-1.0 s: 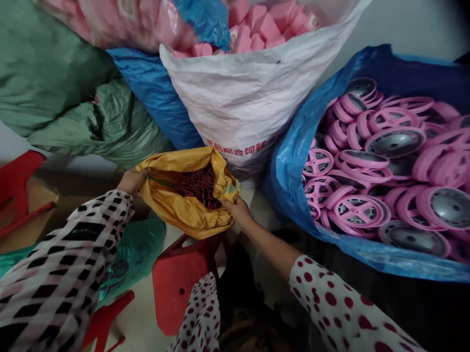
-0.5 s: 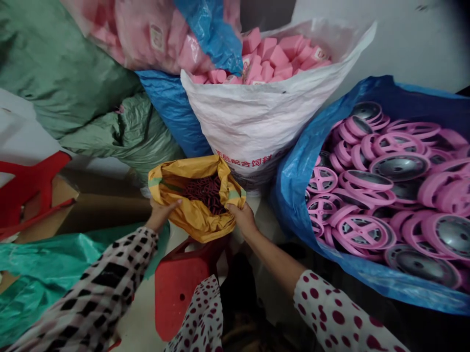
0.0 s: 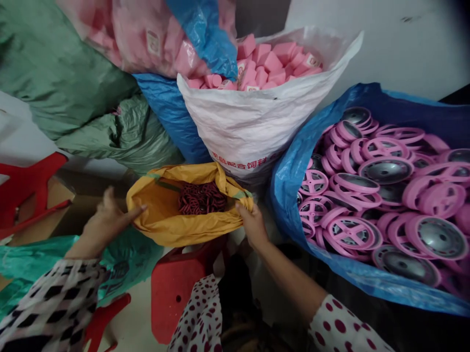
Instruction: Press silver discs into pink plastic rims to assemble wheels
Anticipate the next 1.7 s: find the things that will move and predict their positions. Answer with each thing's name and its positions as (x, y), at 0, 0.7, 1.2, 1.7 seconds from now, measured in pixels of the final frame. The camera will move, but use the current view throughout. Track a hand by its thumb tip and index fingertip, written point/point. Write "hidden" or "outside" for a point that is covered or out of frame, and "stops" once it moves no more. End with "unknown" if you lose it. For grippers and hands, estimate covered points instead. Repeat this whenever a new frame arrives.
yellow woven sack of small dark red parts: (191, 203) (197, 194) (186, 195) (186, 195)
left hand: (143, 199)/(116, 179) (186, 152)/(176, 159) (205, 187)/(196, 180) (247, 232)/(235, 234)
right hand: (237, 204)/(239, 199) (239, 188)/(239, 187) (248, 198)/(259, 181) (285, 328)/(279, 317)

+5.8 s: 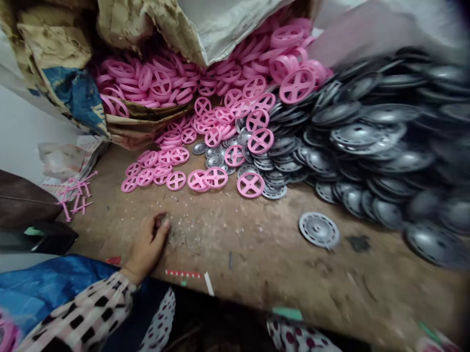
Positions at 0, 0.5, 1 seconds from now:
left hand: (167, 222)/(166, 214) (168, 227)/(168, 216) (171, 248)/(170, 224)

